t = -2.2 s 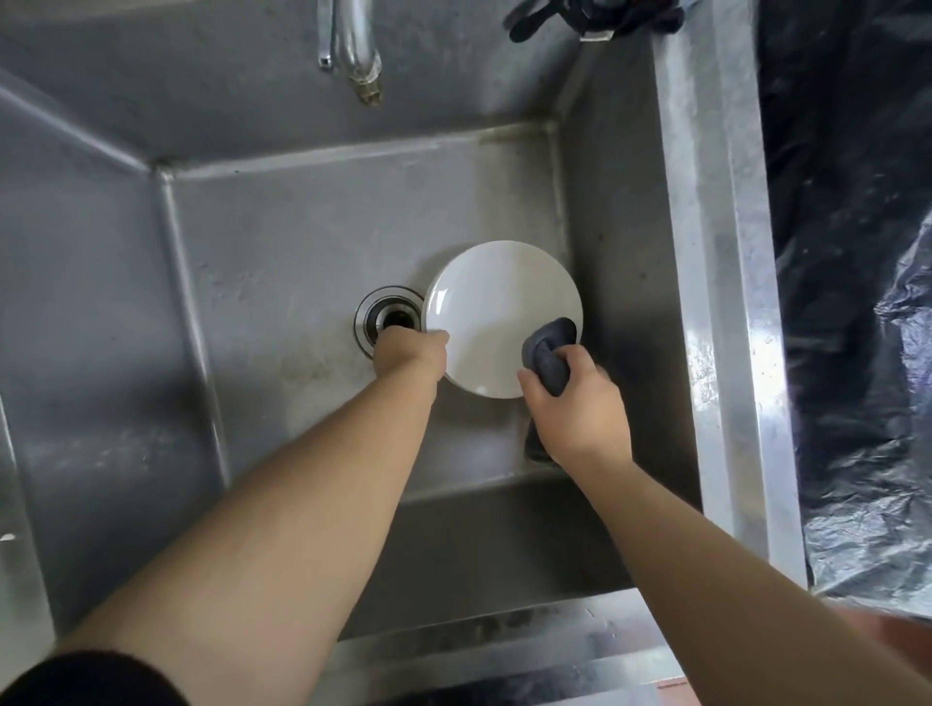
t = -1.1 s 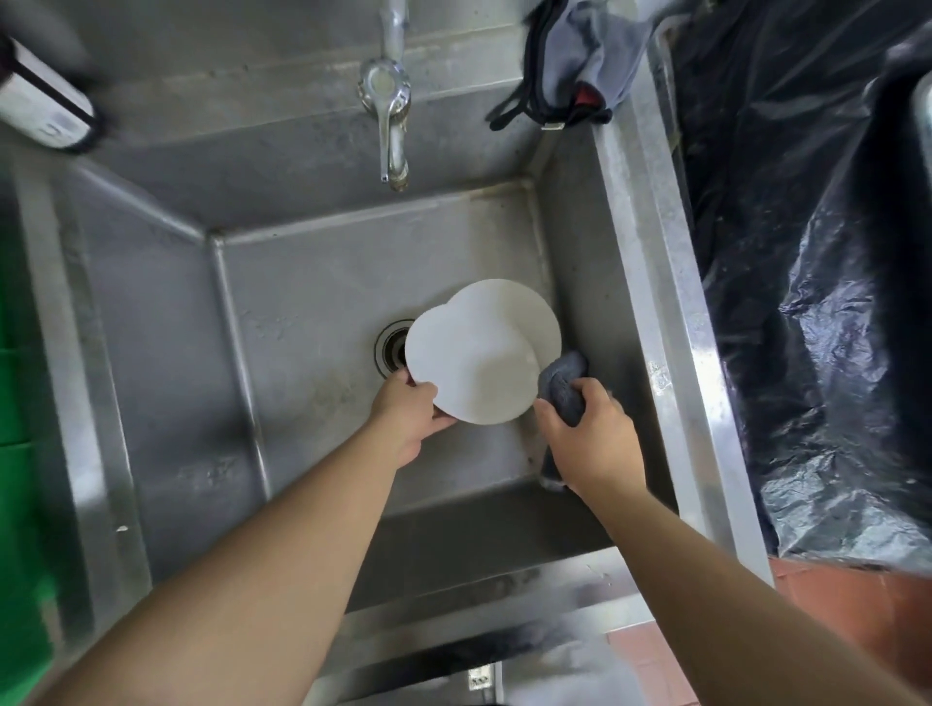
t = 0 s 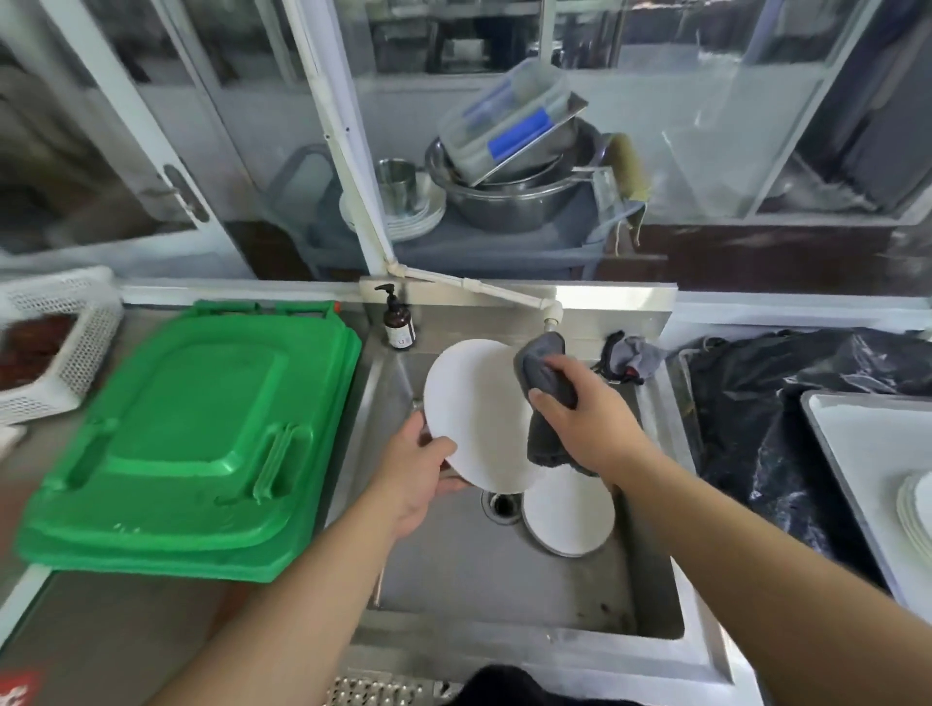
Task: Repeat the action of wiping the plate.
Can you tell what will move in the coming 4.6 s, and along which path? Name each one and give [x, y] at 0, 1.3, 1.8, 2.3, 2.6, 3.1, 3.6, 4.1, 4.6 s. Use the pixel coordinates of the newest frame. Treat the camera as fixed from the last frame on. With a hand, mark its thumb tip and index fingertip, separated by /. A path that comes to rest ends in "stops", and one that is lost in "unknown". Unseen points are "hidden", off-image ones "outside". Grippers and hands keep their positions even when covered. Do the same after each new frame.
white round plate: [488, 415] [415, 267] [486, 286] [449, 242] [478, 260] [490, 254] [465, 215] [479, 224] [471, 194]
dark gray cloth: [548, 399] [500, 311] [438, 194] [558, 258] [578, 286] [591, 180] [560, 263] [594, 176] [559, 248]
left hand: [451, 448]/[456, 413] [385, 331]/[367, 255] [429, 345]/[433, 272] [415, 323]/[388, 239] [445, 326]/[421, 270] [394, 195]/[419, 233] [396, 234]/[413, 233] [397, 189]/[416, 205] [440, 231]/[440, 202]
right hand: [535, 389]/[541, 359] [474, 306]/[488, 308] [405, 199]/[417, 177] [542, 206]/[561, 207] [557, 243]/[578, 234] [559, 149]/[599, 111] [548, 220]/[575, 217] [563, 140]/[597, 97] [554, 197]/[582, 196]

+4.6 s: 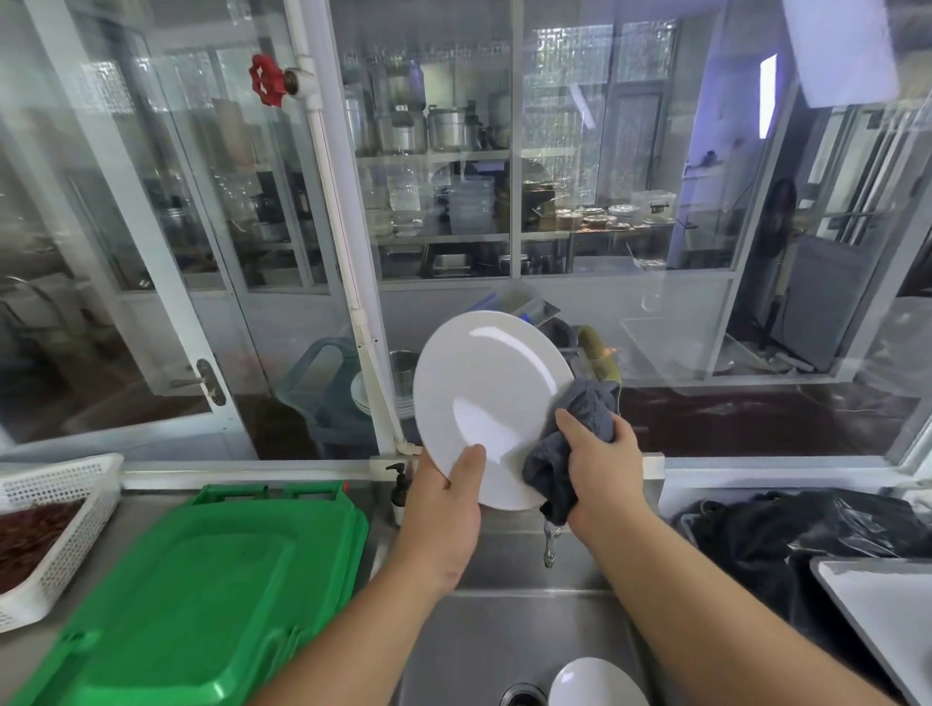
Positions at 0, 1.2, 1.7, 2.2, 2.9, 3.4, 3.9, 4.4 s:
white round plate: [498, 410] [537, 458] [503, 418] [529, 436] [529, 474] [524, 476] [497, 495] [520, 520]
dark gray cloth: [568, 447] [525, 384] [543, 478] [565, 461] [589, 535] [592, 546] [617, 476] [440, 458]
left hand: [481, 446]/[478, 422] [485, 471]/[505, 452] [476, 453]/[485, 412] [477, 487]/[506, 429] [512, 542]/[522, 464] [471, 484]/[481, 476] [463, 498]/[470, 477] [487, 530]/[507, 514]
right hand: [560, 409]/[581, 405] [508, 395]/[511, 367] [522, 459]/[531, 438] [565, 394]/[539, 396] [580, 466]/[538, 467] [582, 476]/[545, 464] [613, 418]/[599, 429] [454, 503]/[446, 487]

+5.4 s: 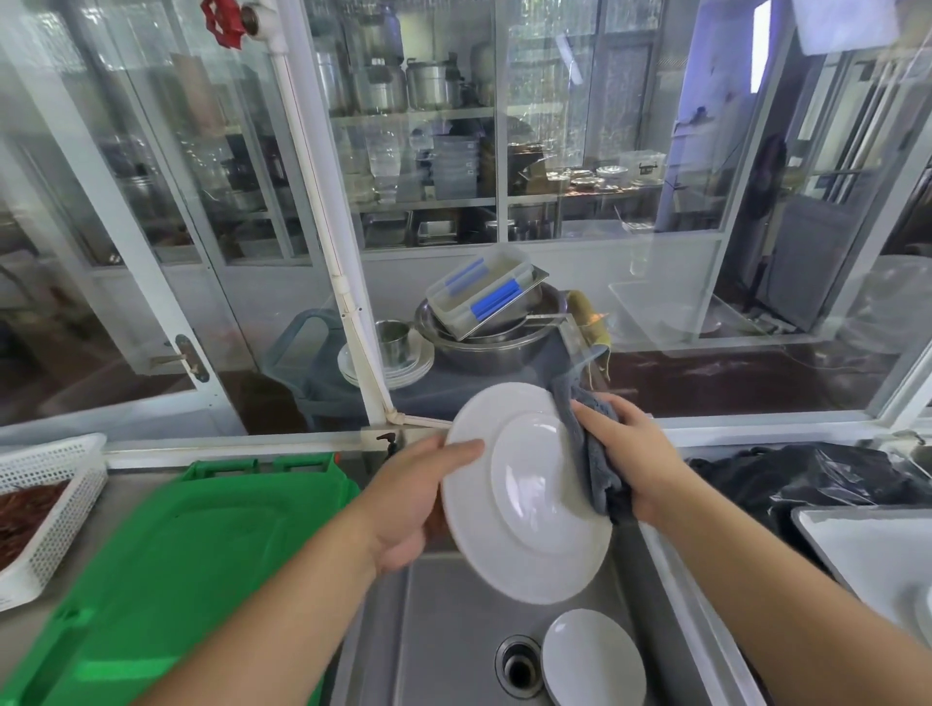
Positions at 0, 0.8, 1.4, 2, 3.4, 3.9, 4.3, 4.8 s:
white round plate: [527, 492] [513, 455] [517, 434] [515, 437] [494, 410] [512, 427] [498, 408] [496, 438]
dark gray cloth: [594, 445] [594, 467] [593, 423] [598, 431] [583, 420] [600, 418] [580, 412] [506, 435]
left hand: [494, 456]/[494, 441] [492, 451]/[489, 442] [473, 405]/[486, 408] [454, 408]/[469, 408] [450, 388]/[458, 385] [462, 396]/[472, 395] [462, 387]/[472, 380] [463, 415]/[489, 409]
right hand: [567, 401]/[566, 401] [583, 420]/[581, 422] [579, 364]/[581, 370] [579, 379]/[581, 382] [583, 360]/[584, 366] [591, 364]/[596, 358] [579, 381]/[582, 364] [492, 439]/[488, 425]

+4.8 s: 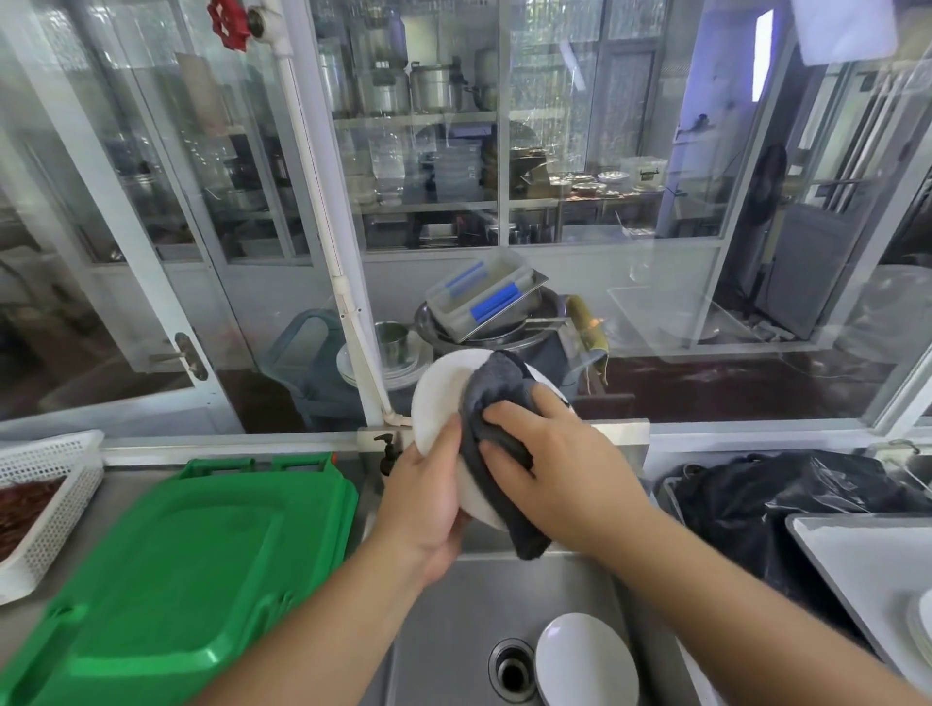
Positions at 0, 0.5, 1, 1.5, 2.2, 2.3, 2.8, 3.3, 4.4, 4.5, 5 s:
white round plate: [491, 440] [454, 406] [506, 429] [468, 435] [505, 411] [508, 412] [536, 410] [551, 452] outside outside outside
dark gray cloth: [501, 437] [530, 431] [514, 364] [510, 439] [565, 472] [567, 477] [603, 494] [649, 529] outside outside hidden
left hand: [459, 416]/[485, 411] [424, 394]/[435, 387] [455, 408]/[473, 399] [476, 429]/[479, 405] [459, 477]/[515, 417] [451, 475]/[517, 420] [447, 399]/[431, 353] [459, 427]/[477, 428] [763, 593]/[784, 598] [840, 628]/[868, 638] outside
right hand: [487, 441]/[484, 427] [510, 413]/[511, 403] [496, 355]/[493, 344] [494, 424]/[495, 408] [586, 364]/[519, 394] [574, 379]/[522, 395] [627, 392]/[566, 404] [635, 437]/[592, 444] outside outside unknown

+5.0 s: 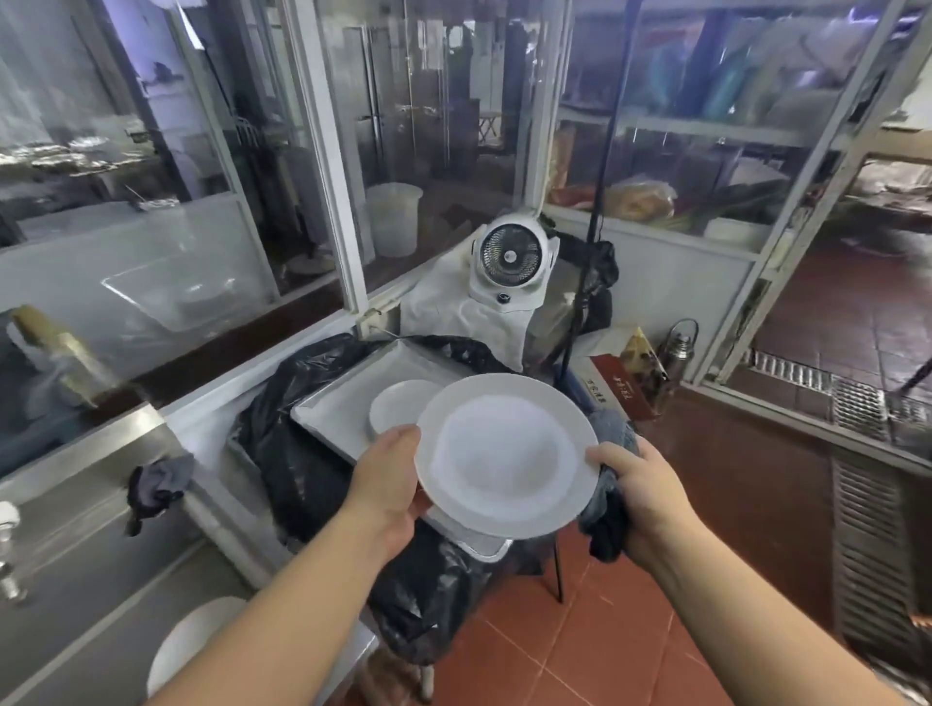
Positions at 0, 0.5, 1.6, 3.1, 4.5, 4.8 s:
white round plate: [507, 454] [550, 406] [428, 397] [416, 401] hidden hidden
dark gray cloth: [609, 480] [637, 417] [469, 364] [454, 363] outside outside
left hand: [441, 436]/[445, 425] [489, 394]/[502, 390] [389, 414]/[390, 406] [380, 426]/[382, 421] outside outside
right hand: [587, 461]/[584, 440] [615, 406]/[622, 388] [467, 372]/[461, 360] [442, 371]/[448, 363] outside outside

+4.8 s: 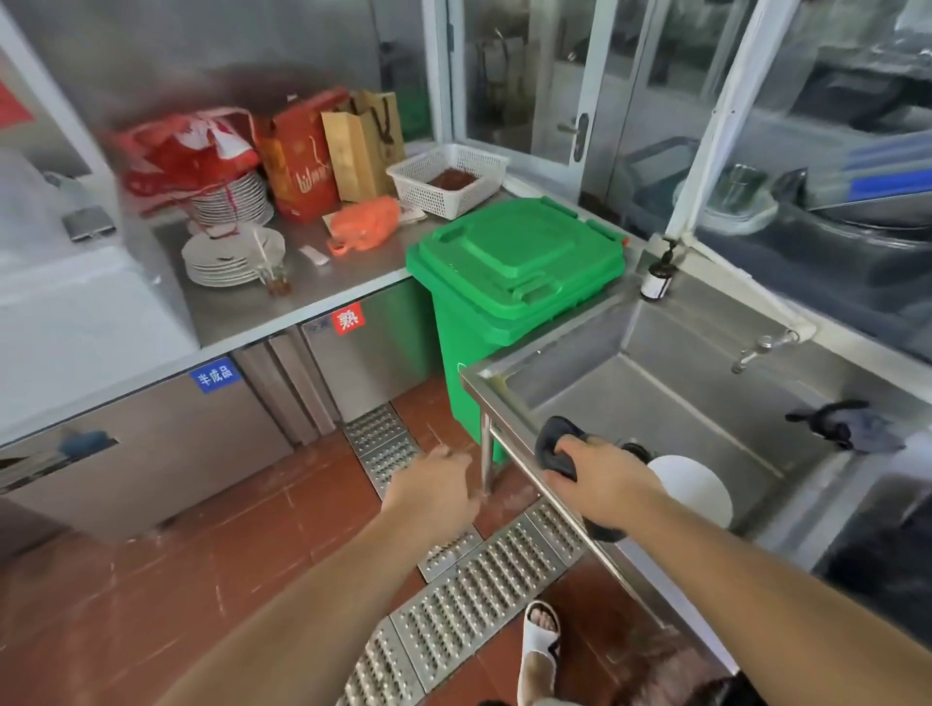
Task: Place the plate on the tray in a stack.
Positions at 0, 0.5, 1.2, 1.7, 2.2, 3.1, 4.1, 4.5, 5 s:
white round plate: [689, 495] [689, 495] [689, 495] [689, 495] [689, 495] [685, 493] [655, 425] [659, 356] [695, 302]
dark gray cloth: [569, 464] [626, 377] [703, 454] [695, 494] [695, 504] [700, 512] [690, 480] [704, 408] [752, 303]
left hand: [477, 492]/[470, 464] [548, 370]/[537, 362] [618, 393]/[621, 394] [625, 424]/[627, 427] [647, 451]/[641, 452] [645, 463]/[642, 468] [634, 418]/[639, 409] [630, 354]/[639, 338] [658, 306]/[664, 291]
right hand: [544, 470]/[562, 457] [607, 377]/[618, 376] [694, 436]/[707, 453] [691, 475]/[697, 496] [691, 486]/[703, 505] [695, 499]/[705, 514] [688, 462]/[696, 481] [703, 387]/[707, 400] [733, 306]/[744, 300]

